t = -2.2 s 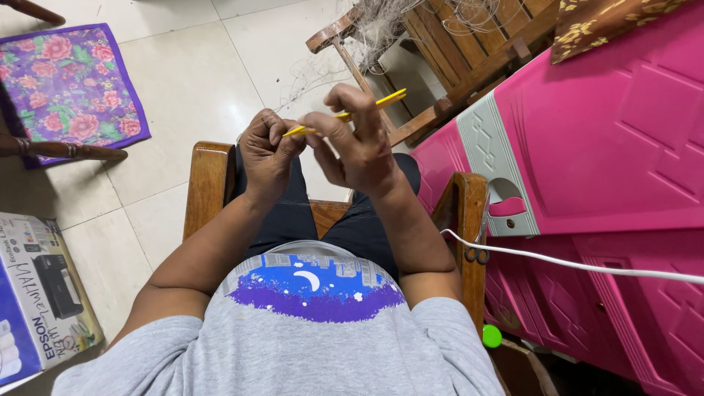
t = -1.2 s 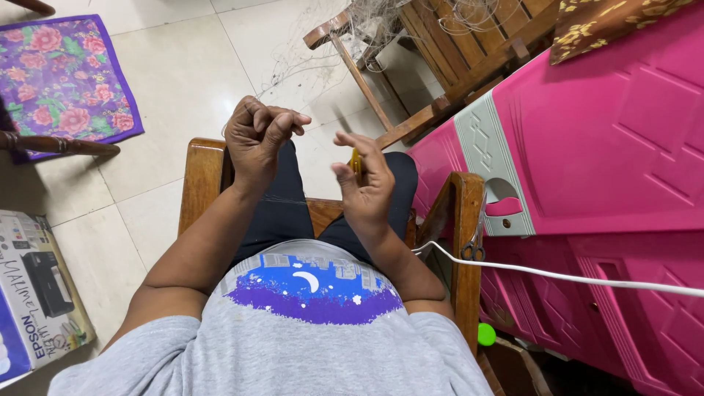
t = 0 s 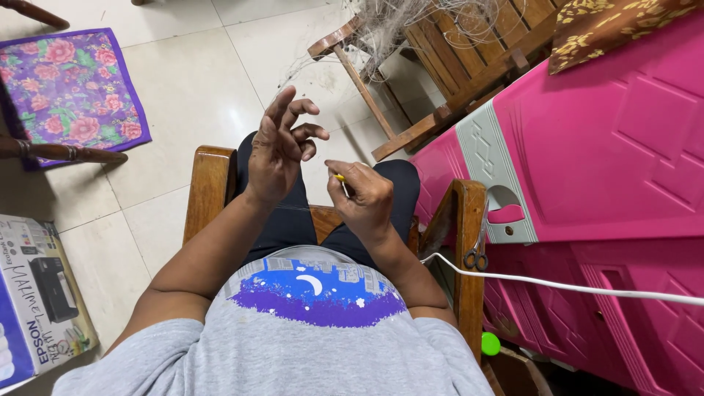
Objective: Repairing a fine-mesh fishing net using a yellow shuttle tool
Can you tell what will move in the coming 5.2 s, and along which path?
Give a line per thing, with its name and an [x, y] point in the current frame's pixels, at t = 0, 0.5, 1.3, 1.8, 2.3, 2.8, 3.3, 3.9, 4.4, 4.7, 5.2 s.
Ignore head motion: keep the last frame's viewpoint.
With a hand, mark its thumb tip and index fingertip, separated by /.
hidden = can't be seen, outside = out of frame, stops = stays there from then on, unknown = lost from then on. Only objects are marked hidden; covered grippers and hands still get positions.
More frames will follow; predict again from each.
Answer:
yellow netting shuttle: [341, 178] [354, 190] [402, 179] [434, 177] [414, 194] [383, 209] [366, 206] [363, 196] [362, 186] [361, 186] [330, 176]
fine-mesh fishing net with weighted line: [286, 114] [316, 163] [286, 96] [270, 88] [282, 84] [293, 106] [301, 127] [295, 129] [288, 133] [279, 132] [293, 143]
left hand: [265, 118]/[292, 90] [315, 134]/[348, 148] [265, 76]/[266, 76] [255, 65]/[250, 61] [253, 77]/[252, 38] [273, 67]/[266, 0] [223, 73]/[335, 104] [238, 92]/[279, 116] [300, 137]/[267, 124] [284, 132]/[257, 122] [285, 133]/[270, 127]
right hand: [332, 170]/[322, 168] [321, 189]/[318, 178] [395, 173]/[391, 165] [428, 166]/[424, 158] [405, 183]/[402, 174] [374, 197]/[370, 189] [356, 199]/[351, 186] [352, 186]/[345, 182] [353, 177]/[344, 169] [352, 176]/[342, 166] [336, 177]/[326, 146]

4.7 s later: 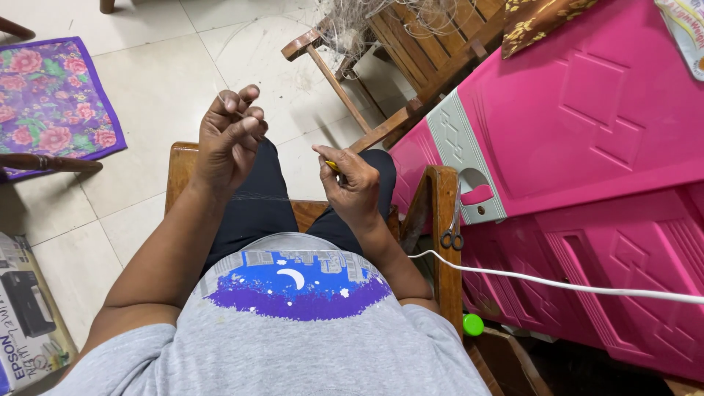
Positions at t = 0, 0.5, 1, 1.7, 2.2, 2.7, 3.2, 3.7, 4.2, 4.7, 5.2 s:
yellow netting shuttle: [333, 167] [303, 157] [303, 129] [300, 132] [274, 156] [299, 165] [284, 176] [283, 178] [289, 181] [283, 181] [340, 115]
fine-mesh fishing net with weighted line: [253, 121] [267, 132] [276, 134] [278, 136] [266, 131] [251, 119] [247, 133] [247, 137] [253, 124] stops
left hand: [257, 120]/[231, 112] [259, 122]/[244, 117] [266, 125]/[254, 121] [269, 125]/[256, 126] [262, 127]/[246, 131] [229, 108]/[212, 113] [232, 130]/[208, 117] [230, 132]/[210, 116] [237, 126]/[213, 113] [256, 127]/[220, 116] [263, 121]/[232, 127]
right hand: [324, 158]/[314, 149] [309, 159]/[297, 129] [295, 130]/[292, 125] [292, 140]/[296, 133] [273, 183]/[263, 178] [299, 169]/[297, 166] [283, 172]/[279, 167] [282, 172]/[277, 168] [286, 170]/[283, 165] [280, 178]/[277, 175] [303, 114]/[292, 113]

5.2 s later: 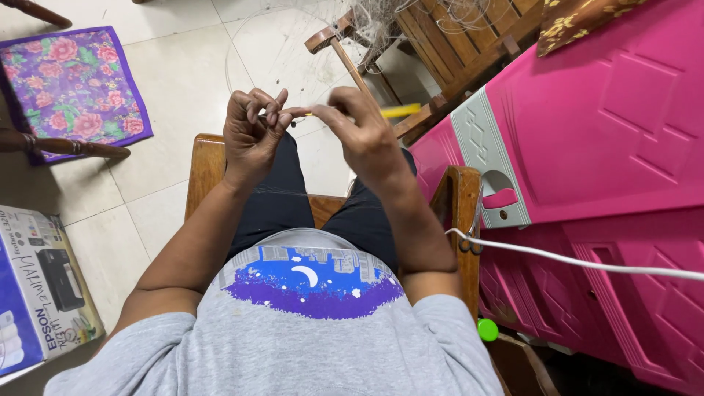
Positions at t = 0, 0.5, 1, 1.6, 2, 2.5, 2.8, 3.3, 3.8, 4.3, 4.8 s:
yellow netting shuttle: [363, 112] [344, 61] [340, 60] [318, 98] [303, 186] [351, 145] [374, 163] [375, 172] [353, 171] [351, 171] [337, 176]
fine-mesh fishing net with weighted line: [279, 118] [283, 118] [288, 118] [279, 120] [280, 121] [284, 123] [288, 129] [291, 123] [292, 126] stops
left hand: [285, 115]/[254, 121] [293, 118]/[266, 122] [298, 119]/[270, 124] [296, 120]/[266, 126] [294, 119]/[262, 124] [300, 121]/[266, 125] [301, 129]/[270, 130] [301, 128]/[271, 129] [302, 138]/[269, 126] [297, 144]/[267, 127] [298, 145]/[264, 131]
right hand: [326, 110]/[315, 108] [308, 91]/[308, 96] [312, 100]/[314, 103] [291, 135]/[288, 141] [284, 234]/[275, 231] [334, 137]/[331, 125] [332, 142]/[327, 137] [329, 155]/[324, 154] [306, 162]/[304, 165] [305, 164]/[301, 164] [311, 167]/[305, 162]

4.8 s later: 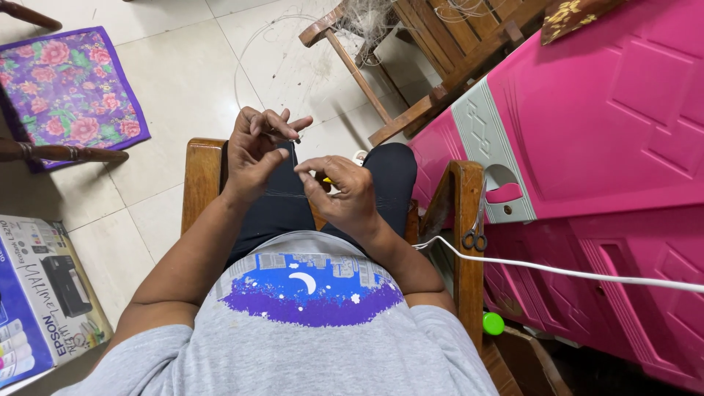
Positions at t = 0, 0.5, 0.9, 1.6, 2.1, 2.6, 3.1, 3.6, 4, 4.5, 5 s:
yellow netting shuttle: [330, 181] [325, 171] [326, 170] [324, 157] [318, 155] [307, 180] [348, 160] [373, 209] [401, 225] [406, 219] [358, 233]
fine-mesh fishing net with weighted line: [282, 132] [277, 132] [273, 131] [287, 139] [298, 145] [308, 147] [280, 126] [276, 122] [276, 122] [273, 120] [279, 119]
left hand: [289, 148]/[254, 136] [277, 137]/[251, 125] [258, 135]/[244, 121] [273, 151]/[269, 134] [265, 144]/[283, 137] [270, 174]/[289, 148] [269, 134]/[254, 127] [266, 137]/[244, 124] [274, 125]/[245, 121] [273, 114]/[249, 123] [286, 123]/[258, 124]
right hand: [302, 173]/[296, 168] [319, 158]/[307, 129] [318, 159]/[310, 142] [314, 149]/[312, 138] [321, 154]/[322, 146] [303, 186]/[302, 184] [329, 160]/[337, 135] [332, 215]/[327, 216] [364, 240]/[358, 243] [369, 221]/[366, 224] [315, 251]/[299, 244]

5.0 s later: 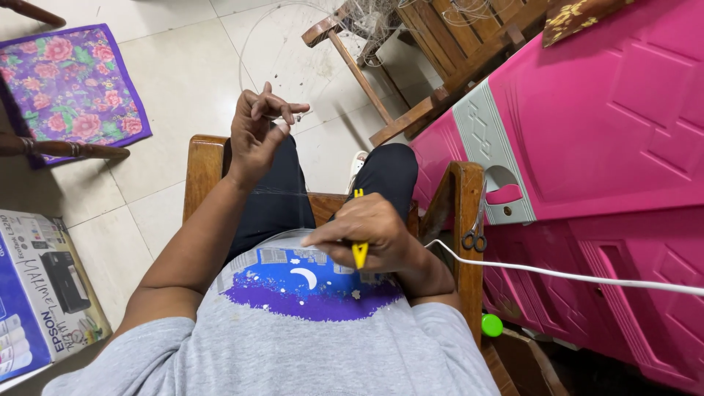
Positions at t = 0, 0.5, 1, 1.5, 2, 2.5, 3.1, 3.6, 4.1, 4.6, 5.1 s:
yellow netting shuttle: [360, 229] [363, 120] [346, 112] [315, 127] [345, 183] [366, 212] [364, 221] [373, 171] [362, 194] [419, 160] [415, 140]
fine-mesh fishing net with weighted line: [282, 117] [284, 127] [287, 132] [285, 126] [282, 123] [286, 122] [286, 120] [364, 149] [373, 139] [327, 86] [302, 68]
left hand: [288, 121]/[261, 121] [284, 119]/[266, 130] [282, 118]/[269, 131] [293, 125]/[275, 132] [281, 110]/[266, 119] [283, 112]/[262, 119] [287, 103]/[258, 107] [354, 142]/[330, 138] [333, 36]/[387, 40] [247, 39]/[251, 18] [189, 36]/[181, 23]
right hand: [317, 246]/[301, 239] [345, 118]/[314, 88] [319, 106]/[323, 94] [291, 137]/[290, 119] [350, 183]/[337, 181] [341, 204]/[335, 191] [336, 216]/[328, 213] [362, 154]/[357, 136] [356, 177]/[342, 191] [443, 136]/[427, 139] [441, 111]/[425, 114]

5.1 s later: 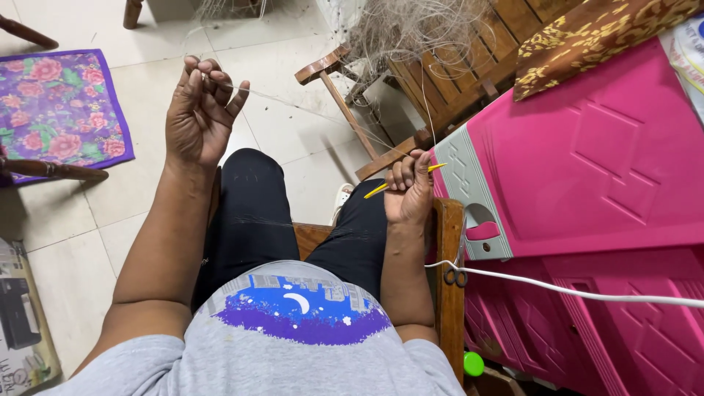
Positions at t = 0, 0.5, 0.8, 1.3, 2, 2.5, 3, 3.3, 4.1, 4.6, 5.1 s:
yellow netting shuttle: [404, 179] [389, 178] [385, 174] [379, 171] [285, 209] [262, 211] [295, 228] [349, 193] [394, 184] stops
fine-mesh fishing net with weighted line: [303, 110] [323, 121] [310, 134] [302, 133] [250, 125] [327, 85] [345, 123] [343, 129] [377, 143] [390, 158] [379, 154]
left hand: [198, 75]/[192, 64] [253, 114]/[262, 91] [212, 91]/[221, 114] [198, 100]/[209, 111] [240, 101]/[213, 80] [372, 114]/[365, 72] [355, 115]/[361, 113] [339, 122]/[349, 125] [318, 124]/[329, 123] [337, 129]/[347, 111] [348, 133]/[350, 136]
right hand: [428, 155]/[413, 156] [406, 153]/[391, 151] [404, 146]/[388, 158] [397, 143]/[382, 153] [266, 183]/[260, 183] [240, 185]/[229, 183] [281, 207]/[311, 171] [343, 169]/[343, 149] [404, 159]/[401, 152] [396, 164]/[391, 163] [410, 165]/[407, 163]

